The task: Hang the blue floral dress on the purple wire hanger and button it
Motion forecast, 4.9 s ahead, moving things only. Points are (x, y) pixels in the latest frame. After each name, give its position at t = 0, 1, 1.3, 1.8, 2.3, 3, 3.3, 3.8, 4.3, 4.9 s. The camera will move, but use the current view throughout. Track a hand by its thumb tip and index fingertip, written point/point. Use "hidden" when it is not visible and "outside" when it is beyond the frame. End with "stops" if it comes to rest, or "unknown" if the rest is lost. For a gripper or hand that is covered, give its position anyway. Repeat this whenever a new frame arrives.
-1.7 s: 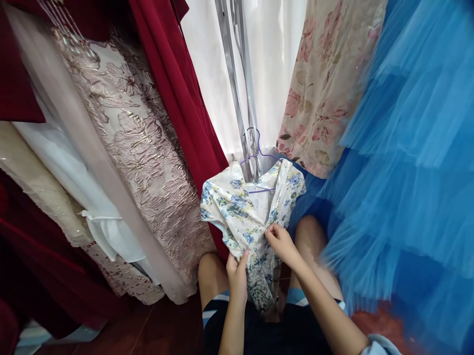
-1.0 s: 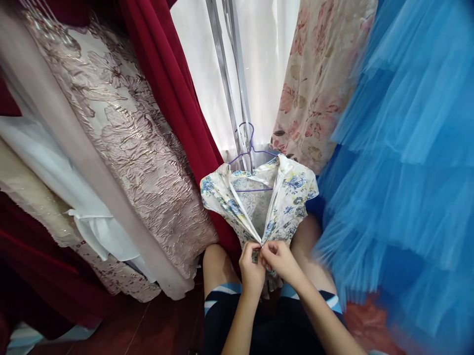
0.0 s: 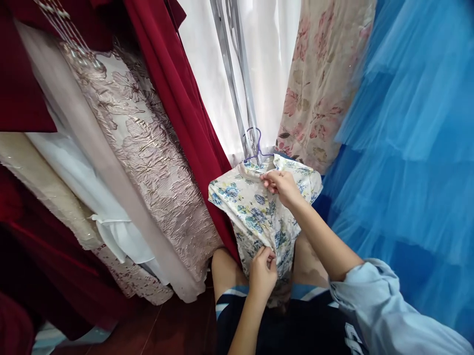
blue floral dress: (265, 219) (267, 217) (263, 215) (271, 221) (281, 204) (287, 214) (281, 220) (274, 248) (268, 241) (256, 232)
left hand: (273, 260)/(275, 261) (262, 176)/(261, 183) (229, 157)/(230, 163) (223, 205)/(225, 208) (258, 202)/(260, 204) (241, 193)/(237, 185) (242, 205)/(239, 189) (257, 241)/(255, 246) (226, 226)/(224, 232) (211, 185)/(218, 188)
right hand: (265, 177)/(263, 180) (264, 182)/(265, 186) (267, 200)/(269, 204) (274, 219)/(274, 222) (254, 224)/(252, 203) (277, 217)/(274, 217) (264, 227)/(264, 228) (270, 201)/(271, 206) (279, 179)/(278, 180) (270, 190)/(275, 195)

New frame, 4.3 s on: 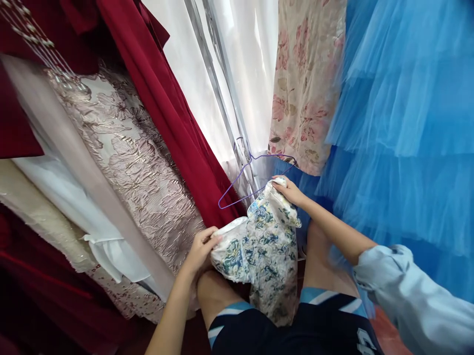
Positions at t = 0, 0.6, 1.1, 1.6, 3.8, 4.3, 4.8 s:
blue floral dress: (265, 248) (253, 241) (249, 244) (248, 237) (206, 292) (242, 227) (247, 232)
left hand: (222, 237)/(220, 243) (205, 196)/(212, 199) (197, 203)/(201, 202) (224, 184)/(228, 179) unknown
right hand: (272, 184)/(272, 185) (264, 196)/(270, 201) (265, 201)/(270, 205) (263, 205)/(268, 210) (255, 250)/(247, 233) (281, 264)/(272, 265) (279, 266)/(274, 271)

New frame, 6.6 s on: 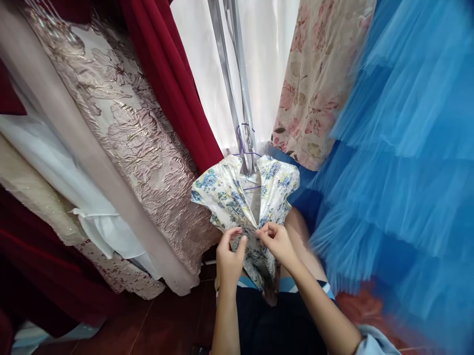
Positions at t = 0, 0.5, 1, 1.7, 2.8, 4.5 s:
blue floral dress: (248, 209) (253, 208) (252, 210) (254, 211) (261, 210) (290, 238)
left hand: (243, 237)/(239, 229) (259, 235)/(261, 239) (270, 238)/(268, 243) (245, 165)/(246, 171) (197, 180)/(193, 184) unknown
right hand: (257, 232)/(262, 239) (256, 222)/(261, 232) (243, 167)/(247, 175) (249, 172)/(253, 178) (254, 227)/(259, 231) (303, 195)/(295, 195)

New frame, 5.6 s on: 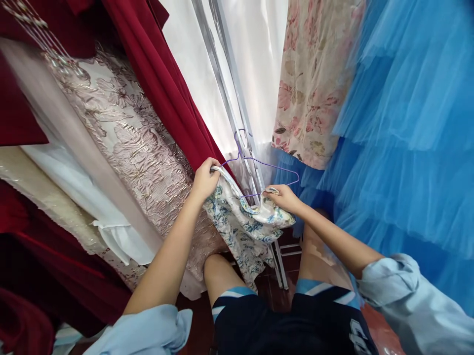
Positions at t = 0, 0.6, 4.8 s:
blue floral dress: (246, 222) (264, 219) (257, 219)
left hand: (216, 173)/(220, 167) (212, 187)/(213, 186) (221, 227)/(236, 213)
right hand: (267, 193)/(264, 196) (292, 158)/(297, 167) (271, 228)/(270, 224)

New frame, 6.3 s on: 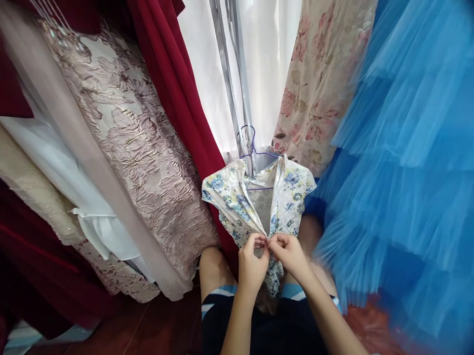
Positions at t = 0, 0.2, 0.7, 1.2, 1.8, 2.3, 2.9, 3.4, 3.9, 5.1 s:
blue floral dress: (258, 215) (256, 214) (256, 217) (257, 214) (262, 214) (264, 218) (256, 216) (257, 218) (259, 212) (268, 209)
left hand: (265, 246)/(266, 240) (265, 245)/(269, 240) (261, 248)/(267, 248) (263, 247)/(269, 245) (252, 175)/(251, 177) (252, 171)/(252, 173) (250, 183)/(255, 179) (246, 171)/(246, 172) (203, 177)/(197, 175) (211, 199)/(218, 198)
right hand: (269, 244)/(271, 252) (268, 244)/(273, 253) (265, 256)/(268, 258) (265, 246)/(267, 249) (272, 261)/(280, 261) (276, 249)/(279, 252) (254, 180)/(251, 189) (260, 191)/(262, 201) (265, 215)/(267, 224) (267, 223)/(267, 230)

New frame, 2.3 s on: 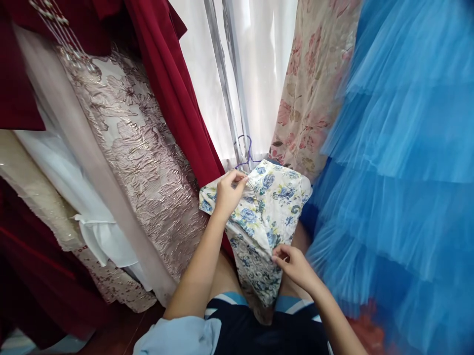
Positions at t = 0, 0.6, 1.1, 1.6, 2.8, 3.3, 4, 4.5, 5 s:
blue floral dress: (259, 225) (251, 222) (252, 224) (255, 219) (265, 215) (265, 218) (263, 222) (272, 224) (272, 231)
left hand: (247, 179)/(248, 180) (246, 190)/(250, 186) (241, 179)/(242, 180) (202, 184)/(196, 182) (209, 205)/(216, 204) (221, 194)/(212, 186) (232, 213)/(236, 205) (265, 218)/(267, 202) (259, 222)/(258, 208)
right hand: (272, 256)/(275, 258) (250, 187)/(247, 196) (257, 198)/(258, 208) (261, 222)/(263, 230) (264, 229)/(263, 236) (260, 233)/(261, 242) (260, 233)/(258, 238) (266, 218)/(270, 193) (276, 205)/(277, 204)

